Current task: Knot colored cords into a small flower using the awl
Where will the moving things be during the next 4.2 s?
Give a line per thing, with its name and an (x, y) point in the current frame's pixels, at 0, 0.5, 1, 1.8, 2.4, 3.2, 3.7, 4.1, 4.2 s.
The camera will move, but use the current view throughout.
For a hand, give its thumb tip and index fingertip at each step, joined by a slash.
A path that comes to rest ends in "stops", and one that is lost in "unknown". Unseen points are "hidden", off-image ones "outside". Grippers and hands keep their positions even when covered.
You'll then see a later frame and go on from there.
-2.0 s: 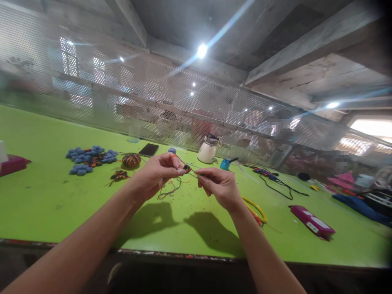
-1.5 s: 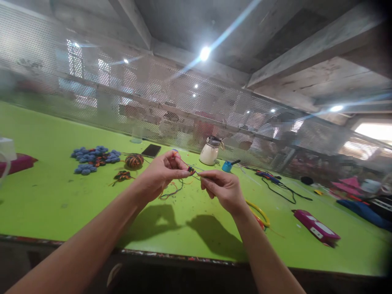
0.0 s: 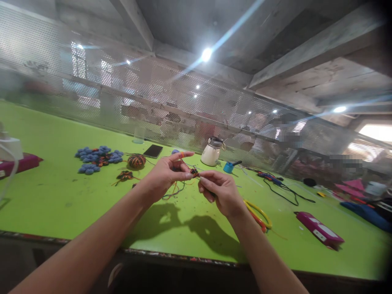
green-handled awl: (204, 182) (206, 187) (209, 188) (212, 186) (212, 184) (222, 180) (261, 174) (260, 179) (260, 180)
small knotted flower of colored cords: (194, 172) (195, 175) (198, 173) (202, 172) (203, 170) (218, 167) (263, 159) (270, 179) (257, 176)
left hand: (196, 175)/(194, 154) (198, 177)/(196, 158) (192, 176)/(194, 156) (187, 166)/(191, 155) (190, 172)/(193, 153) (188, 158)/(206, 168) (188, 173)/(194, 170) (166, 157)/(170, 150) (168, 156)/(172, 149)
right hand: (203, 180)/(198, 175) (200, 179)/(195, 169) (202, 177)/(197, 168) (205, 175)/(202, 169) (207, 174)/(204, 168) (221, 170)/(220, 167) (261, 159)/(265, 159) (264, 166)/(272, 168) (254, 165)/(261, 165)

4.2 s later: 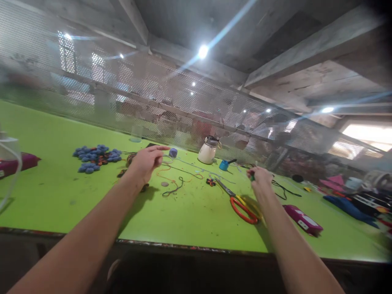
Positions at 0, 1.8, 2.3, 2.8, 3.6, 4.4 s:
green-handled awl: (252, 176) (253, 172) (265, 182) (260, 177) (263, 189) (292, 191)
small knotted flower of colored cords: (251, 173) (252, 165) (262, 177) (258, 172) (264, 177) (295, 177)
left hand: (168, 154)/(172, 148) (168, 185)/(163, 194) (145, 179)/(137, 190) (137, 186)/(134, 199) (114, 163)/(110, 157) (128, 230)/(140, 207)
right hand: (248, 162)/(254, 163) (251, 161)/(252, 160) (270, 165)/(267, 165) (258, 170)/(263, 167) (262, 183)/(266, 180) (294, 183)/(300, 180)

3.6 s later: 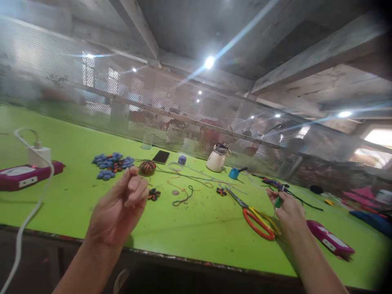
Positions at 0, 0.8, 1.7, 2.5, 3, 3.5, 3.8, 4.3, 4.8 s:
green-handled awl: (279, 201) (313, 205) (267, 204) (268, 182) (244, 198) (269, 195) (284, 194) (228, 196) (202, 209)
small knotted flower of colored cords: (281, 189) (317, 192) (267, 193) (265, 160) (244, 185) (274, 182) (290, 182) (225, 182) (193, 193)
left hand: (133, 173)/(131, 168) (142, 240)/(155, 217) unknown
right hand: (278, 195)/(281, 192) (314, 196)/(321, 193) (267, 196)/(271, 193) (263, 165)/(265, 162) (240, 185)/(244, 184) (268, 185)/(273, 183) (281, 185)/(286, 182) (225, 181)/(225, 182) (194, 194)/(192, 195)

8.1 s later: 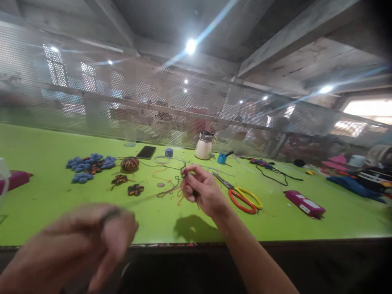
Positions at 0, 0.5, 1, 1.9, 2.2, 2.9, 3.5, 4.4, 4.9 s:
green-handled awl: (193, 189) (189, 194) (191, 191) (187, 195) (198, 182) (188, 194) (188, 172) (185, 175) (187, 178)
small knotted flower of colored cords: (184, 172) (180, 179) (183, 178) (180, 179) (199, 165) (171, 203) (173, 173) (175, 163) (174, 165)
right hand: (188, 177)/(186, 174) (183, 181)/(181, 180) (186, 181)/(183, 180) (184, 177)/(182, 178) (197, 166)/(197, 168) (180, 201)/(169, 206) (180, 174)/(173, 173) (178, 167)/(175, 165) (179, 168)/(174, 162)

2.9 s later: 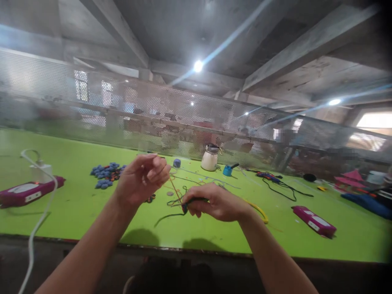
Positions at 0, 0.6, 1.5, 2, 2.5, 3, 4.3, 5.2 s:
green-handled awl: (197, 201) (196, 182) (194, 185) (195, 188) stops
small knotted flower of colored cords: (184, 207) (183, 183) (185, 174) (184, 176) (185, 177) (184, 180) (182, 175) (184, 178)
left hand: (159, 159)/(157, 164) (180, 169)/(180, 169) (186, 178)/(185, 165) (187, 181)/(183, 165) (187, 182)/(182, 164) (184, 184)/(187, 166) (181, 175)/(179, 165) (185, 179)/(181, 165)
right hand: (191, 206)/(181, 211) (190, 184)/(183, 182) (188, 177)/(185, 176) (188, 178)/(184, 173) stops

